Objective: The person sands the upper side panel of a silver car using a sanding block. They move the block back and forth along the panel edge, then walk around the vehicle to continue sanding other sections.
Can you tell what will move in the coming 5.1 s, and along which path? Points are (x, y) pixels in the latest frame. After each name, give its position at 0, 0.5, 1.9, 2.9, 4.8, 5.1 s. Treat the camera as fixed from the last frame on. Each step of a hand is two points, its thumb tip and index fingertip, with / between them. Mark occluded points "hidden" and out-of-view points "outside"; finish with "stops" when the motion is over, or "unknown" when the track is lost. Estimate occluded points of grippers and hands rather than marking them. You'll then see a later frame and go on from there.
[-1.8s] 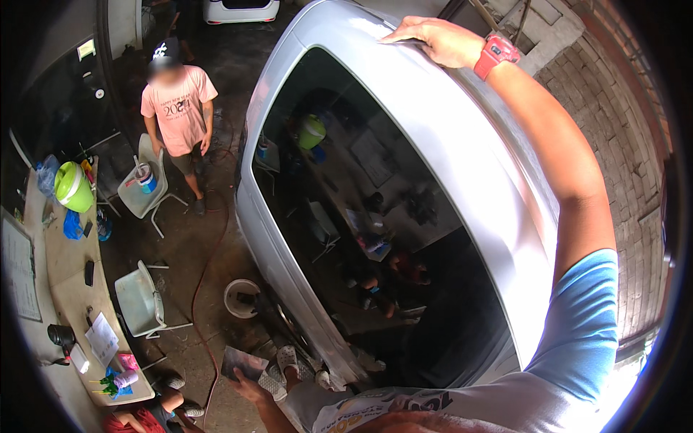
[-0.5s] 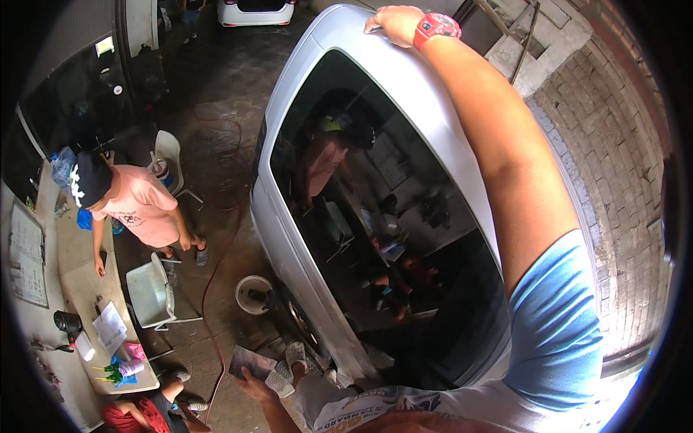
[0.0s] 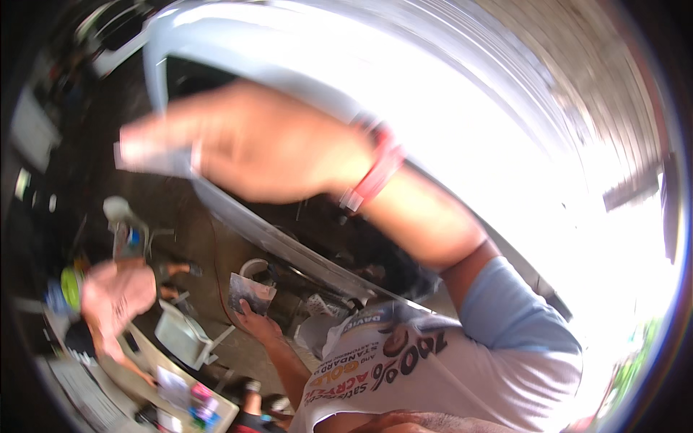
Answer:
thin metal putty spreader: (251, 293) (245, 282) (235, 367) (262, 327) (279, 373) (247, 375)
thin metal putty spreader: (155, 160) hidden (343, 283) (289, 311) (296, 376) (255, 369)
left hand: (240, 299)/(236, 297) (240, 286)/(232, 272) (234, 379)/(229, 373) (272, 335)/(264, 329) (284, 377)/(274, 368) (255, 379)/(258, 380)
right hand: (204, 154)/(139, 145) (327, 308)/(308, 287) (343, 274)/(336, 264) (289, 306)/(290, 300) (295, 376)/(288, 371) (253, 365)/(253, 358)

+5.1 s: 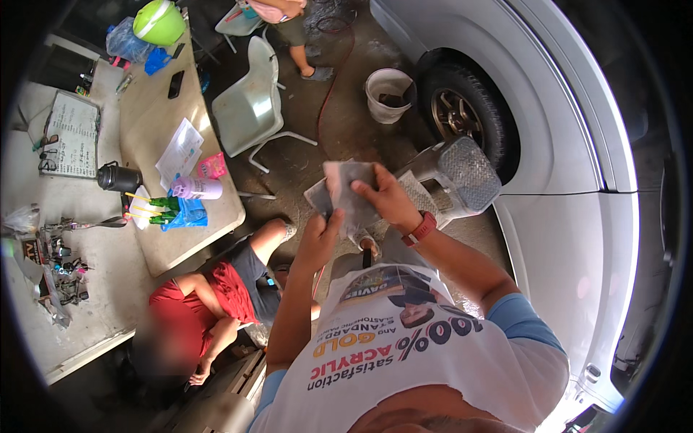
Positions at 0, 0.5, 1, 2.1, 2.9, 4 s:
thin metal putty spreader: (324, 198) (285, 108) (304, 20) outside outside outside
thin metal putty spreader: (352, 192) (333, 113) (328, 13) outside outside outside
left hand: (338, 212)/(336, 224) (299, 121)/(282, 104) (319, 19)/(317, 25) outside outside outside
right hand: (360, 177)/(363, 170) (336, 92)/(324, 92) (331, 4)/(335, 4) outside outside outside

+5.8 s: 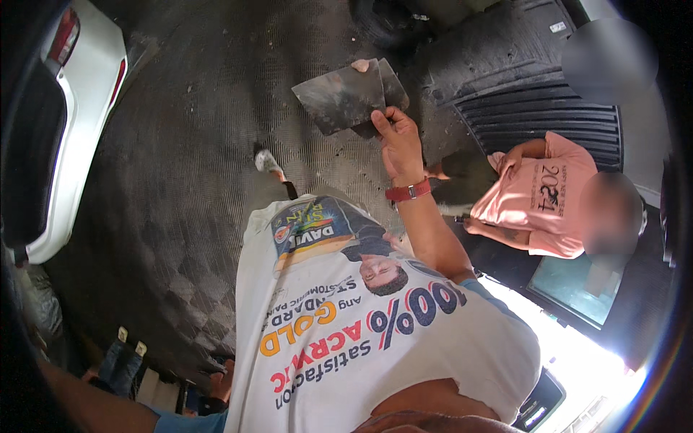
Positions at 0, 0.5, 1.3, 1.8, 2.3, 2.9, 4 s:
thin metal putty spreader: (339, 97) (334, 4) outside outside outside outside outside
thin metal putty spreader: (392, 92) (374, 1) outside outside outside outside outside
right hand: (372, 111)/(375, 114) (355, 13)/(356, 20) outside outside outside outside outside

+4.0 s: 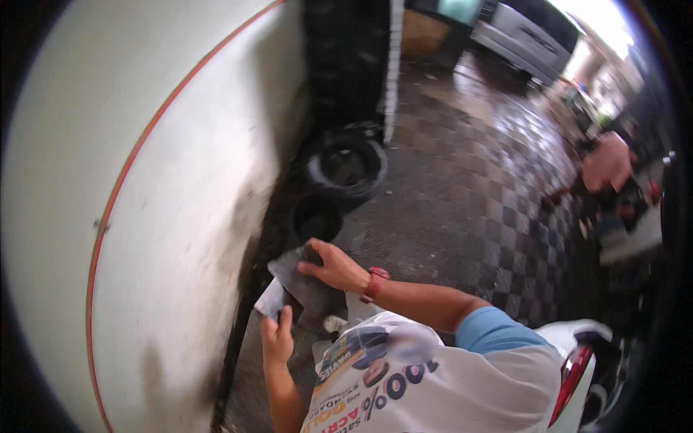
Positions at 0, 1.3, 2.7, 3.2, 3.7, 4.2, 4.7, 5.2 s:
thin metal putty spreader: (275, 301) (514, 201) (558, 128) (558, 109) (571, 108) (583, 122) (589, 126) (593, 125)
thin metal putty spreader: (303, 277) (522, 181) (562, 120) (574, 124) (574, 153) (584, 134) (595, 132) (600, 123)
left hand: (288, 305)/(287, 299) (519, 196)/(511, 197) (560, 128)/(557, 130) (560, 110)/(558, 111) (571, 108)/(572, 110) (583, 121)/(582, 123) (590, 125)/(588, 126) (594, 128)/(594, 129)
right hand: (301, 263)/(309, 248) (528, 181)/(528, 182) (564, 122)/(564, 125) (573, 124)/(572, 121) (575, 154)/(577, 155) (585, 133)/(584, 136) (596, 131)/(597, 134) (600, 125)/(600, 122)

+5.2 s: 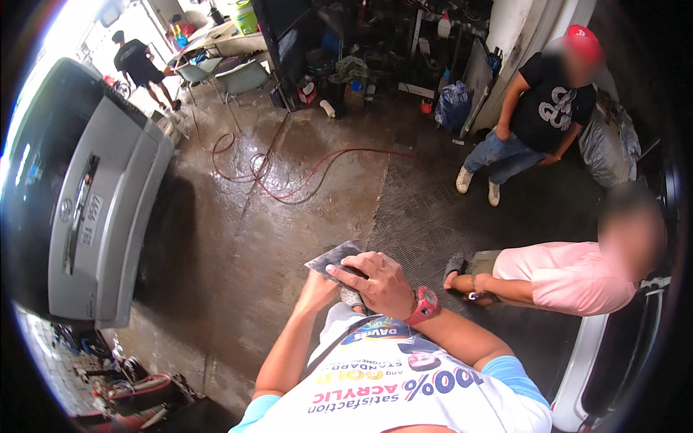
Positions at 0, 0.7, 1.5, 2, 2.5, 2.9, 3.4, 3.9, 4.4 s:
thin metal putty spreader: (330, 263) (362, 121) (394, 47) (384, 7) (382, 7) (382, 10) hidden hidden hidden
thin metal putty spreader: (349, 279) (371, 121) (394, 47) (384, 7) (382, 7) (382, 10) hidden hidden hidden
left hand: (345, 268)/(346, 262) (359, 123)/(361, 125) (307, 133)/(299, 134) (307, 109)/(295, 112) (348, 103)/(332, 110) (361, 100)/(347, 108) (343, 100)/(331, 109) (280, 121)/(274, 127) (250, 125)/(248, 132)
right hand: (360, 277)/(338, 264) (379, 122)/(377, 124) (399, 48)/(401, 50) (388, 9)/(388, 11) (387, 6)/(384, 10) (384, 8)/(389, 11) (380, 34)/(381, 37) (309, 67)/(307, 67) (251, 87)/(254, 89)

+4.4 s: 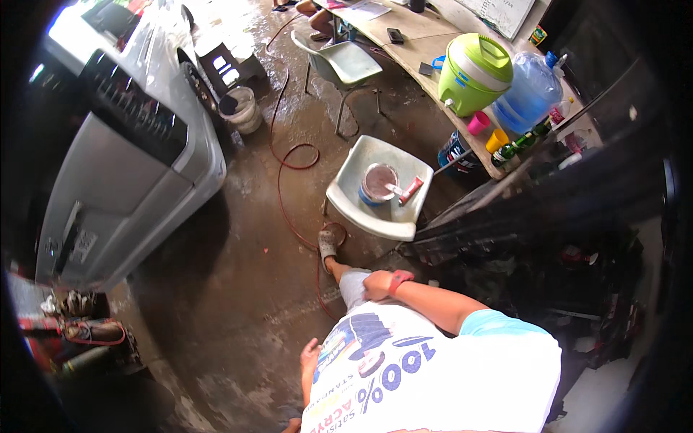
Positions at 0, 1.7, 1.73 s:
left hand: (318, 344)/(311, 336) (249, 60)/(252, 65) (254, 54)/(256, 59)
right hand: (366, 294)/(369, 289) (304, 67)/(312, 67) (311, 62)/(318, 62)

